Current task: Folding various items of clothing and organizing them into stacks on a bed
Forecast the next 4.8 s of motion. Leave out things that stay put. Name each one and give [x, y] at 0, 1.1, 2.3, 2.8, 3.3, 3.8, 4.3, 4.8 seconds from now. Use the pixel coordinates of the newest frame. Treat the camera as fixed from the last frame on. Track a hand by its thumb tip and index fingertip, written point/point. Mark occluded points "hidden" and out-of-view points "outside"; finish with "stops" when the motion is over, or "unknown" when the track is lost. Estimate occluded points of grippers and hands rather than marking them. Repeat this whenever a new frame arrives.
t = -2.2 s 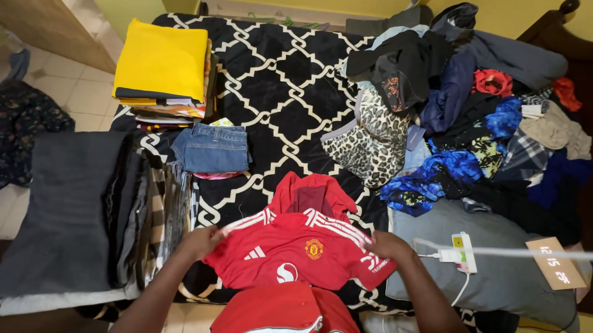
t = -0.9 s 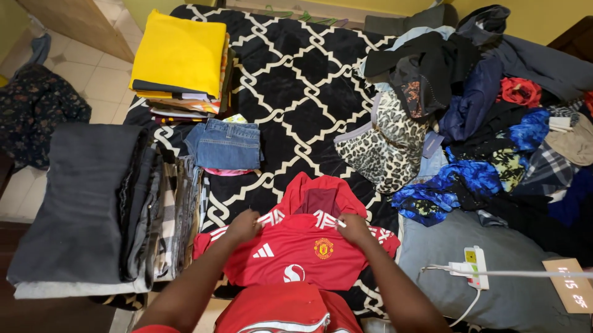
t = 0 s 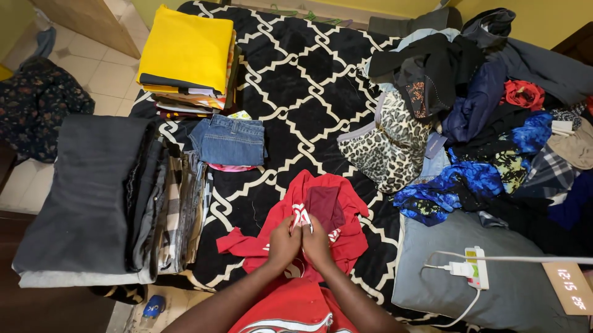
red football jersey: [301, 227] [309, 224] [311, 159] [300, 157] [302, 172] [333, 216] [324, 108] [373, 22]
left hand: [299, 224]/[298, 215] [310, 240]/[313, 221] [320, 105]/[319, 99] [272, 105]/[268, 99] [250, 104]/[242, 98] [225, 151]/[215, 138] [291, 12]/[288, 9] outside
right hand: [305, 223]/[301, 213] [322, 231]/[306, 225] [335, 205]/[334, 209] [359, 193]/[361, 191] [395, 192]/[396, 192] [511, 257]/[478, 202] [431, 101]/[423, 88] [506, 72]/[501, 46]

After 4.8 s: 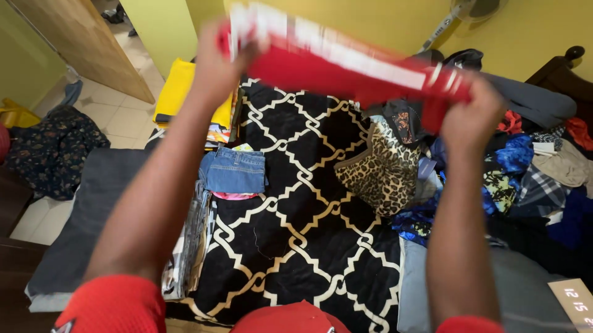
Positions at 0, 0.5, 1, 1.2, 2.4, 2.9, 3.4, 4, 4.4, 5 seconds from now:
red football jersey: [343, 67] [300, 223] [293, 219] [292, 215] [295, 220] [297, 214] [296, 234] [299, 219] [299, 217] [299, 229]
left hand: [259, 48]/[248, 24] [255, 294]/[264, 290] [288, 298]/[290, 280] [292, 303]/[292, 298] [255, 287]/[257, 286] [257, 285]/[260, 281] [260, 290]/[264, 288] [256, 253]/[255, 254] [263, 260]/[261, 261] [262, 285]/[259, 283]
right hand: [460, 99]/[451, 79] [364, 285]/[349, 275] [313, 256]/[329, 237] [274, 276]/[262, 274] [290, 311]/[289, 269] [308, 291]/[290, 276] [307, 315]/[302, 316] [331, 264]/[330, 260] [301, 288]/[294, 262] [323, 287]/[308, 277]

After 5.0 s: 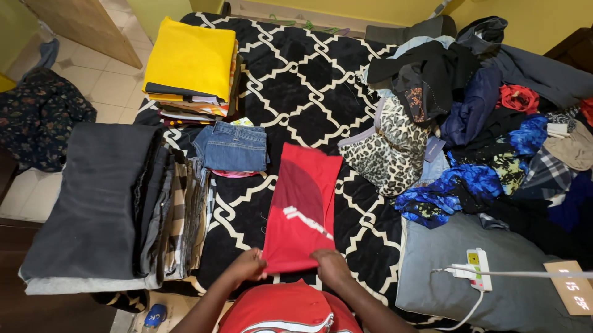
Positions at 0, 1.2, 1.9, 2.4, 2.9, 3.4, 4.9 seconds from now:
red football jersey: [302, 208] [309, 200] [309, 201] [309, 204] [308, 204] [299, 234] [218, 23]
left hand: [264, 264]/[262, 262] [283, 212]/[273, 208] [281, 207]/[276, 205] [277, 211]/[275, 215] [288, 209]/[279, 209] [276, 236]/[284, 237] [224, 46]/[221, 56]
right hand: [325, 266]/[310, 256] [326, 215]/[335, 215] [328, 215]/[329, 214] [330, 216]/[330, 213] [322, 215]/[325, 213] [317, 246]/[318, 243] [329, 247]/[322, 247]

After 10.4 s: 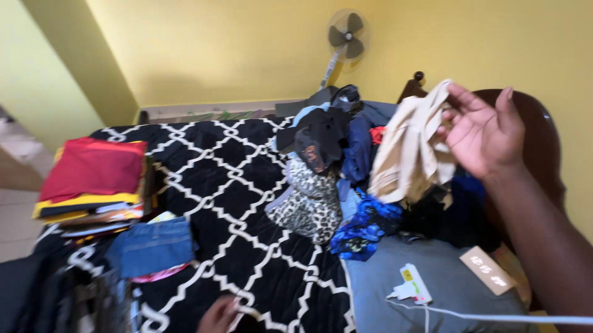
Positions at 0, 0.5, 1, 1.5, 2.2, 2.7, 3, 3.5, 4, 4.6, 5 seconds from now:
beige t-shirt: [412, 148] [251, 277] [224, 308] [216, 319] [215, 317] [224, 310] [223, 284] [211, 279] outside [219, 321] [218, 323]
right hand: [509, 92]/[450, 90] [371, 241]/[344, 230] outside [245, 317]/[239, 292] [235, 313]/[230, 315] [261, 272]/[253, 274] [292, 226]/[296, 226] [294, 240]/[303, 249] [301, 290]/[299, 290] [246, 298]/[241, 292] [230, 323]/[232, 301]

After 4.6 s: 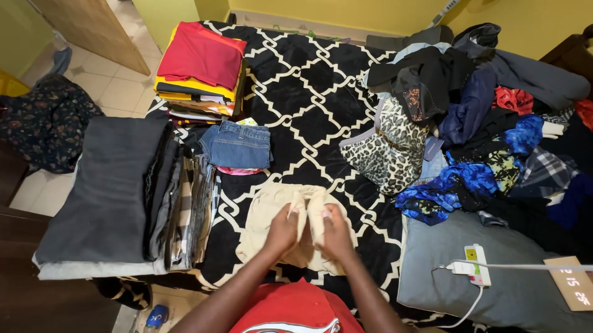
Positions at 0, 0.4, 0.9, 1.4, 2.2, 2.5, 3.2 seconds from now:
beige t-shirt: [296, 225] [298, 226] [299, 229] [317, 203] [318, 179] [356, 223] [311, 182]
left hand: [300, 210]/[303, 203] [302, 223]/[304, 210] [302, 238]/[308, 196] [327, 175]/[329, 155] [272, 158]/[265, 155] [263, 197]/[269, 183] [285, 111]/[267, 86]
right hand: [324, 216]/[319, 209] [309, 230]/[313, 213] [333, 247]/[313, 218] [345, 206]/[355, 179] [429, 184]/[440, 178] [531, 232]/[531, 225] [392, 163]/[393, 168]

